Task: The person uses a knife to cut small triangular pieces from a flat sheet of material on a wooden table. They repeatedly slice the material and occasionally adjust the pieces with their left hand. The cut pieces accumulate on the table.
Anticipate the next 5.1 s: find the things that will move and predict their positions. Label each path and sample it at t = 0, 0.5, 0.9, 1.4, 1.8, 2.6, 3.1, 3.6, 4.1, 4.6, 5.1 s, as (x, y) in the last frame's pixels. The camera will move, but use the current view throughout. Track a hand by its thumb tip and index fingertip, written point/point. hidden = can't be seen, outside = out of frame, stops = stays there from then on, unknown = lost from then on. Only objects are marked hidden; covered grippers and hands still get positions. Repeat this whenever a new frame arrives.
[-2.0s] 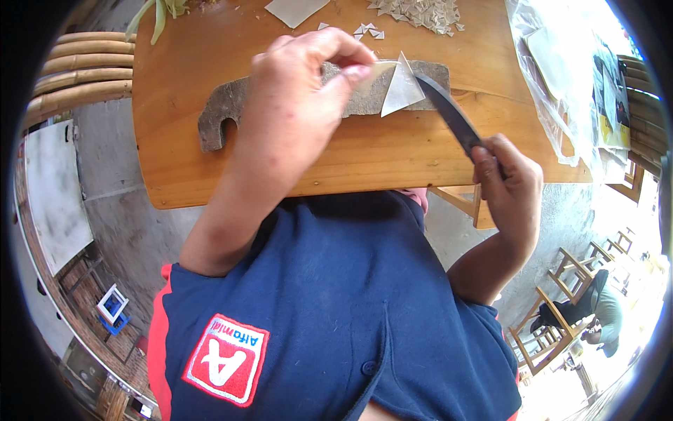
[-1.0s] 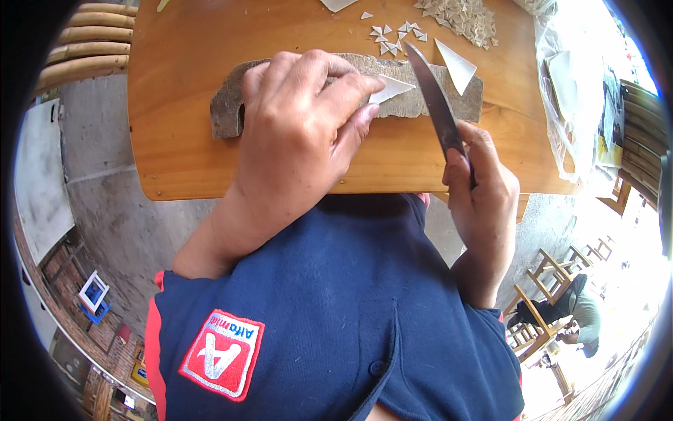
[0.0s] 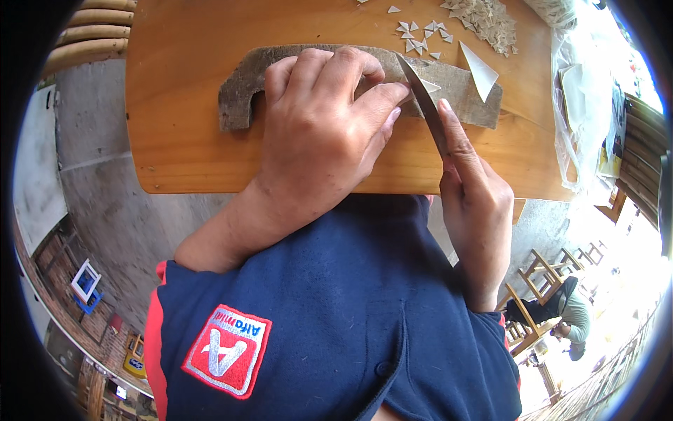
dark-bladed knife: (433, 119) (433, 117) (437, 128) (449, 149) (444, 145) (431, 139) (426, 128) (443, 152) (444, 152) (431, 133) (437, 126)
white triangular sheet piece: (413, 92) (411, 89) (409, 88) (404, 92) (398, 91) (399, 90) (400, 92) (398, 96) (394, 93) stops
left hand: (383, 110)/(399, 91) (385, 111)/(397, 93) (388, 118)/(400, 92) (383, 106)/(399, 85) (368, 108)/(392, 87) (372, 123)/(396, 95) (371, 121)/(391, 96) (370, 120)/(392, 94) (372, 133)/(387, 103) (372, 132)/(391, 97) (370, 131)/(386, 98)
right hand: (454, 167)/(438, 107) (449, 174)/(439, 97) (450, 188)/(445, 111) (464, 195)/(457, 139) (459, 189)/(449, 132) (445, 185)/(439, 121) (442, 184)/(429, 111) (462, 201)/(450, 144) (461, 203)/(449, 147) (450, 179)/(436, 120) (468, 171)/(437, 120)

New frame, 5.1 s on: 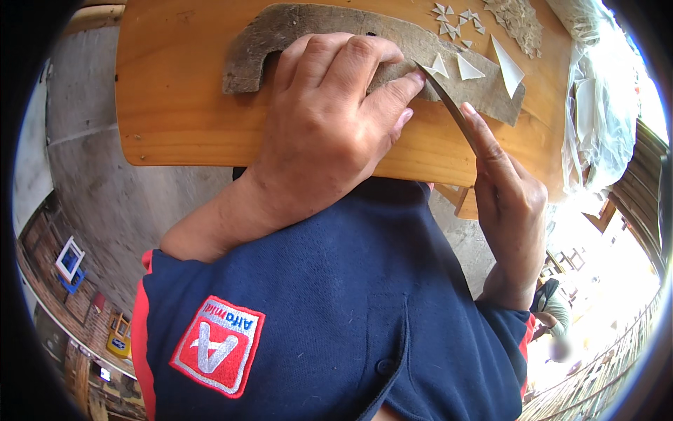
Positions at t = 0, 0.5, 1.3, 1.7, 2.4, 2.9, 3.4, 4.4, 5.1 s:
dark-bladed knife: (460, 116) (466, 138) (466, 137) (467, 136) (461, 107) (447, 101) (470, 123) (485, 127) (451, 125)
white triangular sheet piece: (423, 73) (427, 73) (416, 75) (412, 76) (415, 76) (409, 78) (406, 78) hidden (413, 63)
left hand: (391, 111)/(416, 78) (388, 107)/(416, 75) (384, 98)/(411, 73) (380, 98)/(405, 78) (371, 117)/(410, 85) (360, 110)/(401, 84) (366, 109)/(398, 79) (403, 67)/(421, 40) (393, 69)/(401, 55)
right hand: (484, 166)/(462, 110) (483, 187)/(473, 126) (478, 184)/(473, 124) (475, 179)/(474, 118) (494, 141)/(468, 94) (490, 139)/(457, 91) (496, 167)/(478, 112) (485, 171)/(490, 122) (456, 177)/(468, 121)

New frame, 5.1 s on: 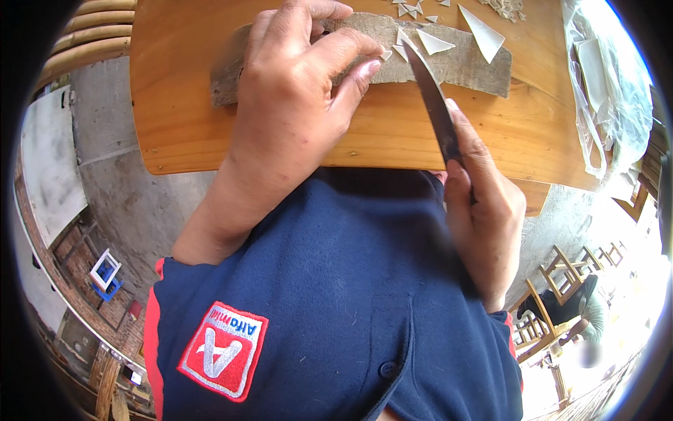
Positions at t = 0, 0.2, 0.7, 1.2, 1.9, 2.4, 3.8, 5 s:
dark-bladed knife: (439, 112) (440, 112) (432, 108) (438, 111) (475, 132) (453, 131) (447, 127) (437, 108)
white triangular sheet piece: (386, 55) (396, 58) (398, 59) (399, 56) hidden hidden (394, 57) (410, 55)
small white triangle piece: (404, 38) (404, 38) (404, 38) (404, 38) (404, 38) (404, 38) (404, 38) (396, 14)
tiny white triangle piece: (401, 52) (401, 52) (401, 52) (401, 52) (416, 58) (419, 65) (425, 64) (442, 59)
left hand: (365, 64)/(368, 48) (371, 68)/(382, 52) (368, 75)/(390, 57) (367, 77)/(392, 57) (394, 63)/(398, 48) (399, 72)/(404, 59) (385, 86)/(408, 67) (374, 19)/(362, 13)
right hand: (455, 168)/(453, 104) (450, 171)/(452, 104) (446, 167)/(443, 95) (458, 176)/(449, 100) (478, 187)/(479, 132) (465, 187)/(464, 122) (458, 194)/(462, 120) (456, 150)/(447, 100)

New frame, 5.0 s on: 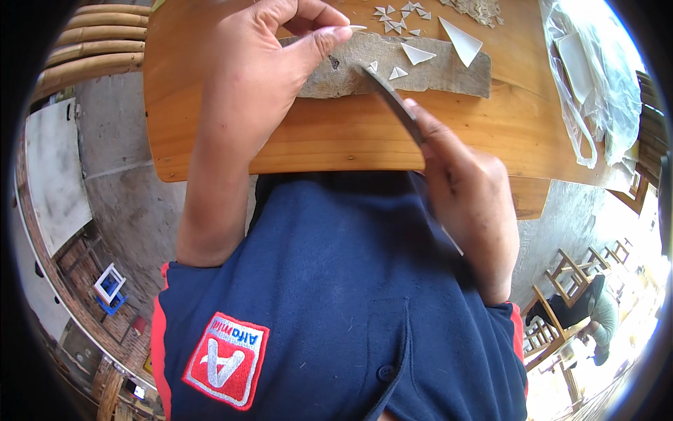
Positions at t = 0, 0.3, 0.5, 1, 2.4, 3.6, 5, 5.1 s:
dark-bladed knife: (406, 118) (448, 107) (444, 113) (397, 123) (431, 116) (415, 113) (427, 118) (416, 117)
white triangular sheet piece: (371, 67) (397, 57) (397, 57) hidden hidden hidden hidden hidden
small white triangle piece: (354, 28) (368, 60) (369, 59) (353, 65) (364, 63) (362, 66) stops
left hand: (332, 36)/(322, 32) (356, 66)/(351, 54) (358, 66)/(353, 58) (329, 82)/(355, 65) (338, 91)/(357, 66) (342, 95)/(365, 68) (340, 86)/(348, 70) (339, 84)/(347, 68)
right hand: (429, 159)/(414, 108) (461, 151)/(452, 106) (457, 156)/(449, 114) (412, 167)/(405, 93) (453, 162)/(436, 99) (442, 166)/(414, 95) (445, 159)/(431, 100) (440, 158)/(420, 99)

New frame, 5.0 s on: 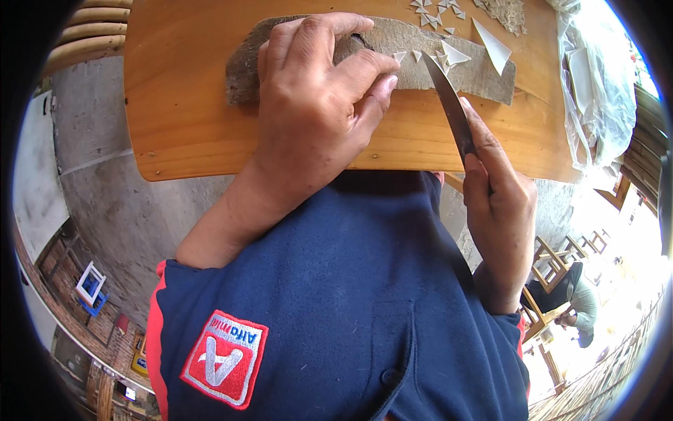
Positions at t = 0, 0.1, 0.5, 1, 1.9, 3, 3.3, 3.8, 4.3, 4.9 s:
dark-bladed knife: (456, 118) (450, 117) (461, 93) (452, 91) (461, 102) (497, 123) (441, 119) (486, 61) (483, 63) (467, 89)
medium white triangle piece: (454, 55) (454, 55) (454, 55) (454, 55) (454, 55) (438, 41) outside (371, 20) (405, 35) (398, 49)
left hand: (375, 77)/(389, 62) (375, 75)/(388, 60) (372, 78)/(388, 59) (366, 86)/(388, 67) (362, 84)/(391, 64) (432, 42)/(442, 28) outside (352, 29)/(362, 15) (378, 39)/(384, 21) (378, 60)/(386, 42)
right hand: (469, 158)/(465, 103) (466, 157)/(459, 102) (489, 128)/(460, 83) (490, 125)/(451, 78) (495, 136)/(464, 88) (508, 153)/(508, 116) (464, 150)/(445, 101) (497, 85)/(487, 40) (500, 92)/(490, 47) (478, 132)/(474, 75)

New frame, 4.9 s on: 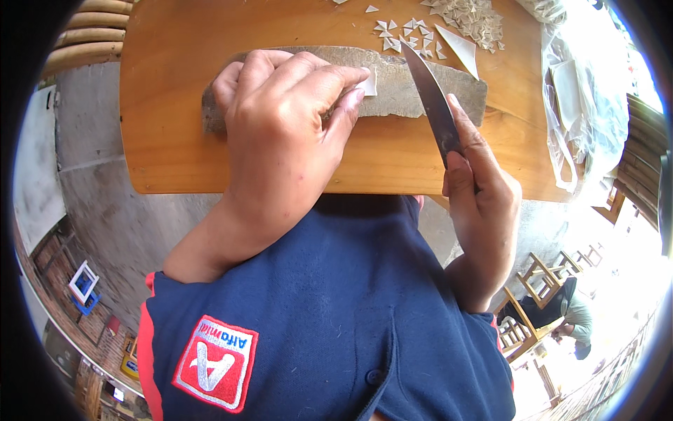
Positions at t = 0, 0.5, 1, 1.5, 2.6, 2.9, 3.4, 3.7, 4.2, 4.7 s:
dark-bladed knife: (441, 116) (413, 118) (411, 115) (401, 113) (420, 130) (415, 124) (410, 114) (424, 141) (411, 136) (403, 133)
left hand: (352, 92)/(360, 75) (342, 129)/(362, 100) (339, 124)/(357, 97) (335, 122)/(355, 97) (339, 131)/(357, 91) (336, 127)/(351, 94) (331, 124)/(349, 94) (329, 121)/(347, 90) (344, 125)/(363, 83) (345, 122)/(362, 83)
right hand: (451, 157)/(448, 102) (448, 162)/(415, 108) (455, 171)/(412, 108) (441, 177)/(403, 106) (445, 178)/(425, 119) (450, 169)/(413, 113) (456, 169)/(407, 107) (450, 179)/(425, 122) (432, 185)/(421, 113) (420, 185)/(411, 105)

